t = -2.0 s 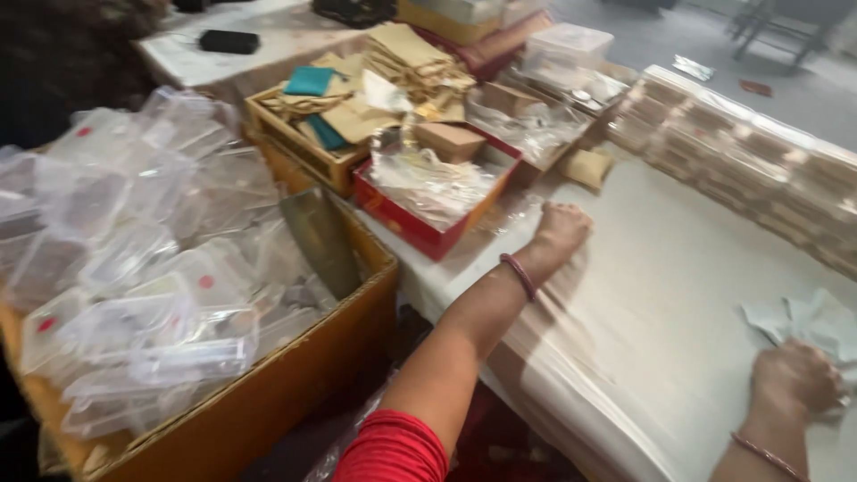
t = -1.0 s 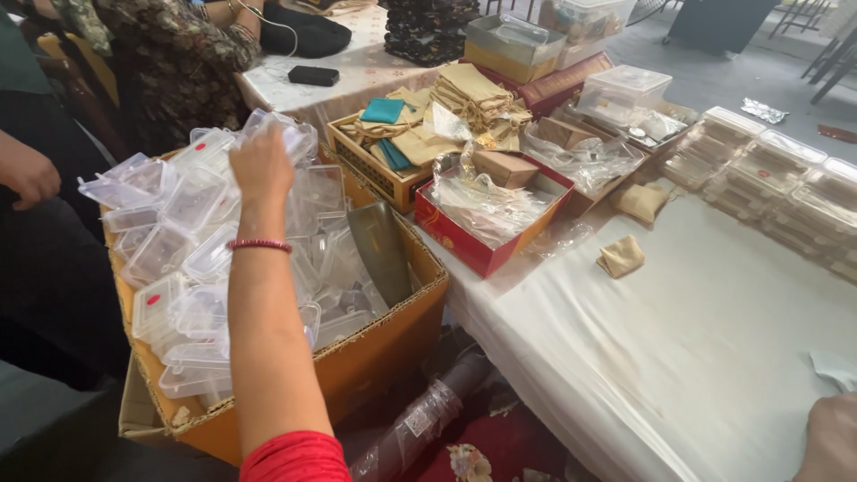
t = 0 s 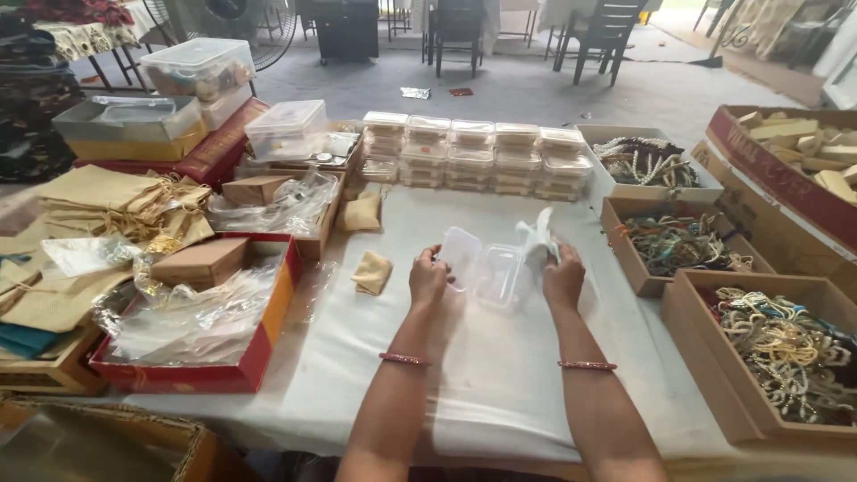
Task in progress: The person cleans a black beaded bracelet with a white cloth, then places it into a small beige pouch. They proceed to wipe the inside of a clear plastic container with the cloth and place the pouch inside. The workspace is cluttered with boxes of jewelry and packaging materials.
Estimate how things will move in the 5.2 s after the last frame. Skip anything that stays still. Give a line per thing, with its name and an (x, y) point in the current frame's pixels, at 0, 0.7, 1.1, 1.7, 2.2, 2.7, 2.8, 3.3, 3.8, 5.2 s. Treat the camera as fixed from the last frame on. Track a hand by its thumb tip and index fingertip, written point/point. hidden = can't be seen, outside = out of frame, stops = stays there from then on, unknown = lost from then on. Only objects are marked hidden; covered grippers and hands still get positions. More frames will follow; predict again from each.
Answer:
white cloth: (540, 237) (473, 245) (453, 250) (468, 268) (462, 276) (500, 260) (507, 273) (495, 266) (484, 245) (488, 258)
clear plastic container with hinged lid: (485, 270) (466, 276) (449, 259) (448, 258) (445, 257) (459, 256) (462, 256) (461, 261) (463, 276) (467, 283)
left hand: (446, 266)/(442, 246) (441, 252)/(452, 231) (421, 241)/(433, 239) (439, 245)/(421, 242) (424, 248)/(436, 255) (439, 246)/(450, 255) (443, 247)/(455, 254) (436, 246)/(447, 237) (438, 243)/(473, 247) (433, 244)/(464, 245)
right hand: (552, 254)/(553, 239) (443, 297)/(451, 254) (439, 286)/(434, 276) (436, 300)/(445, 278) (446, 316)/(436, 301) (469, 282)/(474, 267) (472, 283)/(484, 283) (507, 245)/(502, 245) (461, 267)/(469, 245) (483, 276)/(477, 259)

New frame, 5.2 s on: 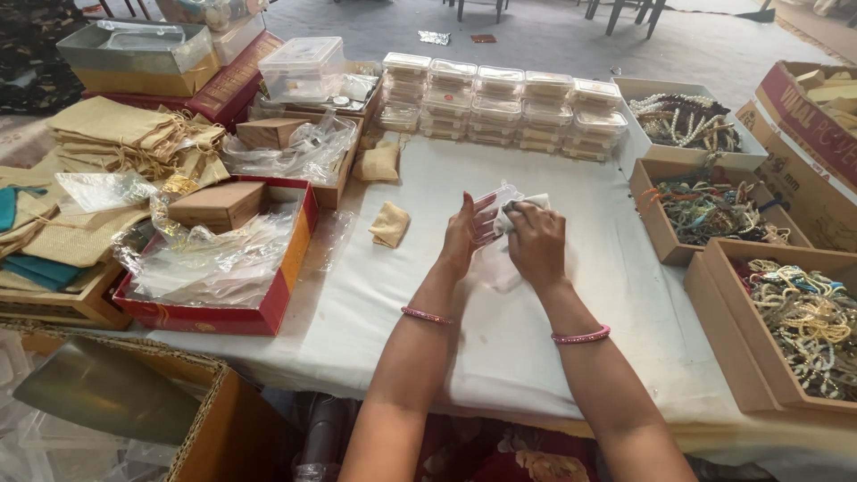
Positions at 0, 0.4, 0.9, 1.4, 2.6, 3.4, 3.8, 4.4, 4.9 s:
white cloth: (520, 210) (504, 205) (503, 201) (504, 214) (546, 200) (512, 211) (521, 194) (522, 201) (524, 191)
clear plastic container with hinged lid: (495, 234) (486, 238) (483, 227) (491, 209) (490, 202) (493, 204) (494, 219) stops
left hand: (463, 192)/(494, 196) (461, 195)/(491, 200) (455, 192)/(488, 197) (470, 195)/(499, 190) (483, 199)/(469, 200) (463, 193)/(498, 180) (473, 195)/(507, 195) (479, 196)/(509, 197) (488, 198)/(513, 203)
right hand: (512, 228)/(508, 210) (487, 233)/(484, 203) (476, 239)/(470, 212) (489, 229)/(500, 214) (515, 208)/(523, 197) (476, 241)/(470, 212) (503, 220)/(510, 187) (506, 221)/(506, 195) (515, 216)/(517, 190)

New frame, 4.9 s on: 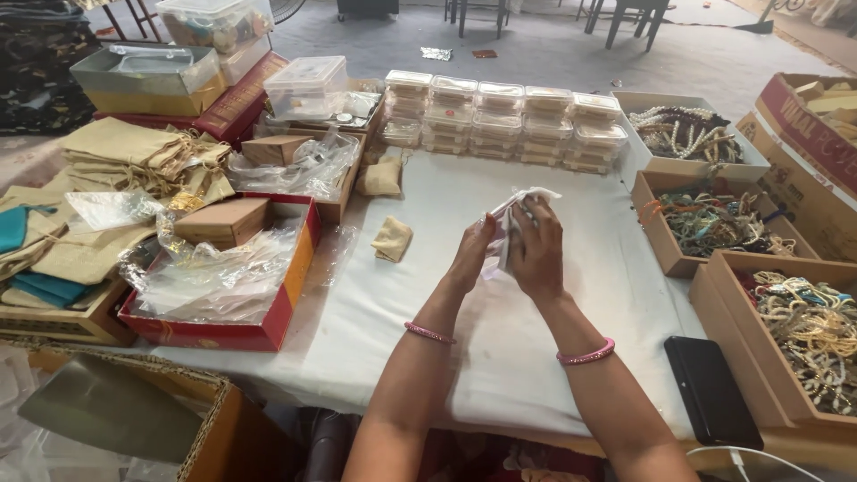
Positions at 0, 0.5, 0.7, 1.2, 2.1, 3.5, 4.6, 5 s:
white cloth: (522, 206) (518, 208) (507, 208) (518, 215) (509, 231) (506, 251) (492, 217) (527, 231)
clear plastic container with hinged lid: (499, 236) (491, 236) (486, 235) (489, 229) (487, 218) (478, 211) (460, 207) (505, 213)
left hand: (487, 213)/(512, 218) (473, 216)/(503, 213) (472, 211)/(495, 205) (460, 206)/(484, 194) (513, 241)/(494, 211) (487, 215)/(490, 186) (473, 209)/(475, 189) (503, 224)/(519, 205)
right hand: (514, 231)/(515, 206) (509, 227)/(511, 200) (491, 246)/(489, 214) (515, 241)/(505, 222) (501, 247)/(499, 229) (513, 231)/(502, 213) (487, 231)/(487, 222) (535, 220)/(544, 201)

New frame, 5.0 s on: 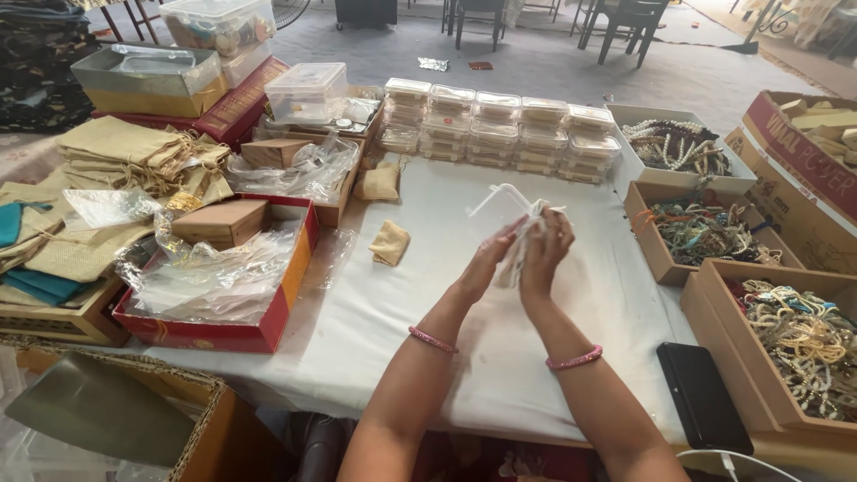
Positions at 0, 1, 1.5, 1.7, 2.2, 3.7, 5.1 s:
white cloth: (528, 238) (535, 263) (536, 179) (546, 191) (500, 264) (516, 220) (516, 216)
clear plastic container with hinged lid: (506, 220) (513, 233) (498, 229) (506, 236) (473, 221) (497, 239) (489, 241)
left hand: (505, 230)/(520, 212) (519, 242)/(532, 232) (487, 221)/(506, 222) (500, 226)/(524, 230) (438, 206)/(464, 198) (484, 219)/(509, 212) (477, 217)/(505, 218)
right hand: (535, 227)/(545, 209) (557, 223)/(544, 245) (493, 241)/(511, 202) (517, 230)/(540, 195) (527, 229)/(505, 243) (514, 235)/(520, 202) (507, 241)/(498, 215)

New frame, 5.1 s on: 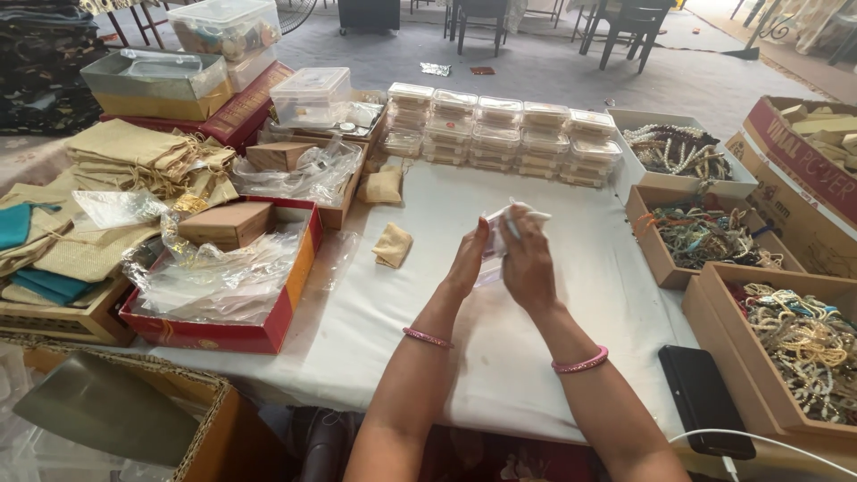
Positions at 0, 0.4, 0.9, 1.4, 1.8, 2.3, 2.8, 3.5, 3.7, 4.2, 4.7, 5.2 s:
white cloth: (520, 218) (527, 219) (513, 218) (505, 224) (521, 228) (502, 234) (481, 243) (489, 245) (510, 253) (469, 243) (530, 251) (495, 263)
clear plastic container with hinged lid: (493, 244) (499, 236) (493, 238) (493, 216) (503, 241) (484, 223) (470, 212) (473, 219) (484, 232) (462, 214) (489, 236) (483, 223)
left hand: (481, 219)/(508, 220) (481, 217)/(507, 218) (479, 221)/(507, 218) (473, 218)/(499, 206) (499, 226)/(511, 217) (457, 211)/(479, 195) (434, 209)/(456, 191) (459, 215)/(468, 207) (495, 234)/(502, 231) (439, 211)/(466, 201) (480, 222)/(493, 232) (495, 227)/(468, 204)
right hand: (511, 243)/(502, 217) (517, 235)/(513, 211) (503, 243)/(493, 222) (488, 253)/(478, 234) (526, 237)/(527, 209) (498, 248)/(487, 236) (478, 270)/(466, 257) (488, 256)/(479, 245) (512, 247)/(506, 234) (478, 266)/(458, 257) (526, 227)/(519, 225) (483, 266)/(485, 249)

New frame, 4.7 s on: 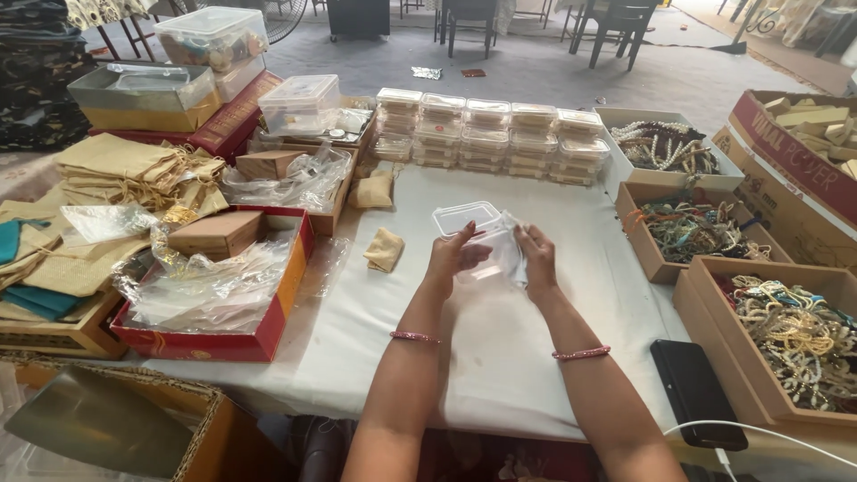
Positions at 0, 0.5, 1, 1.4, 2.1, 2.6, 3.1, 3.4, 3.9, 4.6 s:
white cloth: (520, 252) (484, 265) (488, 233) (476, 270) (517, 232) (574, 274) stops
clear plastic container with hinged lid: (479, 238) (473, 226) (460, 221) (467, 219) (470, 230) (478, 263) (478, 263) (488, 271) (481, 256) (480, 261)
small folded beige pouch: (383, 249) (383, 249) (383, 249) (383, 249) (383, 249) (421, 236) (461, 222) (504, 238) (486, 263) (482, 280)
left hand: (470, 225)/(485, 234) (484, 229)/(459, 208) (454, 227)/(472, 212) (462, 235)/(476, 213) (451, 228)/(463, 216) (387, 234)/(371, 223) (464, 234)/(446, 191) (495, 271)/(470, 229) (454, 259)/(459, 253) (478, 267)/(463, 267)
right hand: (516, 229)/(509, 227) (474, 268)/(475, 252) (483, 262)/(478, 240) (475, 267)/(477, 250) (511, 249)/(504, 245) (537, 248)/(544, 229) (491, 247)/(499, 223) (504, 245)/(513, 230) (490, 263)/(496, 246) (483, 268)/(486, 263)

